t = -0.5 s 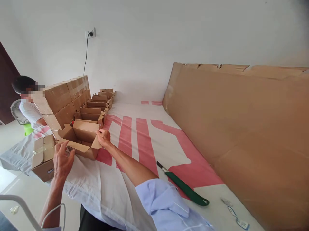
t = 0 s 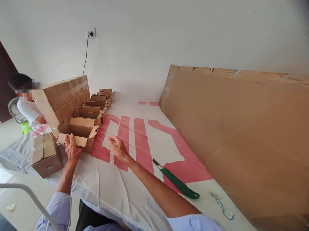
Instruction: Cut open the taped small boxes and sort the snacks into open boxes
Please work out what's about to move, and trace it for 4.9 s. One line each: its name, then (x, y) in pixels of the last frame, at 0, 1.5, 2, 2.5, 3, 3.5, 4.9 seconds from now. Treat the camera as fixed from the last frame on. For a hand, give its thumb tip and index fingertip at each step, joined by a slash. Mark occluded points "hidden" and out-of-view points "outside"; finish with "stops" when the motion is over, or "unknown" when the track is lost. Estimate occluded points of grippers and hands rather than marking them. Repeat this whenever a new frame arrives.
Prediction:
small taped cardboard box: (46, 155) (46, 155) (51, 158) (55, 161) (60, 164) (62, 162) (103, 171)
green utility knife: (177, 180) (171, 176) (169, 170) stops
left hand: (81, 145)/(72, 134) (79, 173)/(81, 166) unknown
right hand: (108, 141)/(107, 138) (170, 178)/(170, 178) (169, 172)/(168, 171) (169, 172)/(169, 172) (169, 174)/(170, 175) (169, 174)/(170, 174) (169, 174)/(170, 172)

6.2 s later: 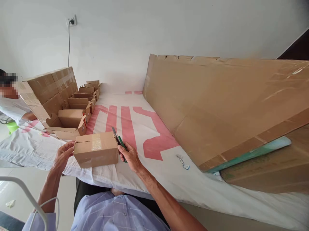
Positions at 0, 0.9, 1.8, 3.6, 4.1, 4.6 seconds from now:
small taped cardboard box: (96, 150) (103, 148) stops
green utility knife: (120, 142) (126, 140) (130, 141) (98, 136) (95, 136) (95, 136)
left hand: (76, 146)/(77, 145) (85, 144)/(83, 143) (85, 146)/(86, 142) (85, 147)/(86, 142) stops
right hand: (118, 145)/(120, 150) (123, 143)/(125, 146) (130, 144)/(130, 149) (106, 138)/(109, 141) stops

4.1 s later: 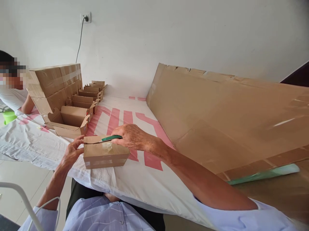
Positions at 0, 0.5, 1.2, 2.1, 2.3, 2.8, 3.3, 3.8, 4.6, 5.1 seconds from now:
small taped cardboard box: (106, 152) (106, 152) (106, 153) (109, 151) (109, 146) (108, 147) (106, 147) (107, 145) (108, 154) (105, 153)
green utility knife: (111, 138) (109, 138) (111, 138) (145, 154) (158, 165) stops
left hand: (90, 148)/(89, 144) (90, 148)/(89, 142) (89, 146)/(89, 141) (91, 151)/(91, 137) (90, 154)/(90, 133) (89, 153)/(91, 130) (96, 146)/(89, 134) (79, 138)/(80, 128) (93, 175)/(82, 137) (95, 171)/(83, 139)
right hand: (113, 140)/(114, 143) (111, 139)/(114, 142) (118, 137)/(122, 141) (145, 157)/(144, 154) (137, 148)/(136, 138) (115, 153)/(111, 127) (113, 145)/(112, 132) (133, 140)/(126, 133) (125, 151)/(123, 146) (110, 152)/(109, 153)

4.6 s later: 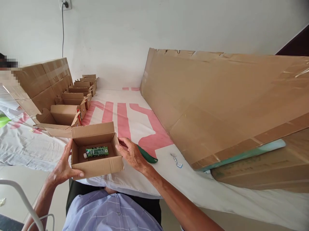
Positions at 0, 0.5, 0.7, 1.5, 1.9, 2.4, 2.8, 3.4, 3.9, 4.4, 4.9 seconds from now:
small taped cardboard box: (96, 152) (95, 151) (94, 150) (96, 149) (98, 152) (93, 144) (95, 146) stops
green and white drink carton: (96, 152) (96, 152) (88, 155) (87, 145) (93, 138) (102, 131) (94, 139) (95, 134) (94, 129) (97, 125) (97, 126)
left hand: (84, 173)/(72, 137) (87, 169)/(72, 139) (87, 170)/(72, 139) (87, 169)/(76, 141) (89, 172)/(75, 142) (82, 152)/(77, 137) (93, 136)/(98, 127) (98, 144)/(92, 121) (93, 143)/(91, 119) (94, 138)/(95, 119) (95, 139)/(96, 121)
right hand: (116, 146)/(114, 141) (101, 148)/(100, 149) (100, 156)/(98, 151) (102, 150)/(99, 146) (106, 142)/(103, 139) (110, 131)/(100, 136) (101, 133)/(92, 137) (98, 128)/(90, 133) (95, 127)/(91, 127) (97, 124)/(92, 121) (98, 124)/(92, 122)

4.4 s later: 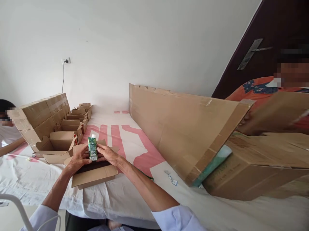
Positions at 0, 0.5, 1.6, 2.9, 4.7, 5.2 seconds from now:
small open cardboard box: (57, 147) (57, 147) (57, 147) (57, 147) (67, 140) (67, 140)
small taped cardboard box: (94, 166) (94, 166) (94, 166) (93, 171) (101, 166) (101, 166)
green and white drink carton: (93, 148) (93, 148) (92, 149) (116, 131) (105, 152) (106, 152)
left hand: (92, 162)/(93, 143) (93, 162)/(93, 144) (92, 163)/(94, 145) (84, 191)/(85, 189) (77, 155)/(71, 155) (77, 156)/(70, 156)
right hand: (95, 148)/(90, 145) (95, 148)/(90, 146) (94, 148)/(90, 147) (118, 134)/(115, 132) (107, 152)/(103, 151) (107, 152)/(104, 154)

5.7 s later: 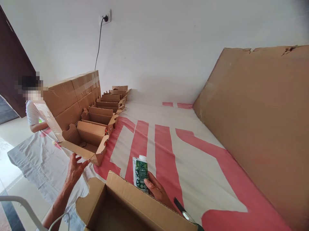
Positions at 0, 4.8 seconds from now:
green utility knife: (187, 216) (200, 221)
right hand: (144, 178)/(137, 174) (206, 230)/(200, 227)

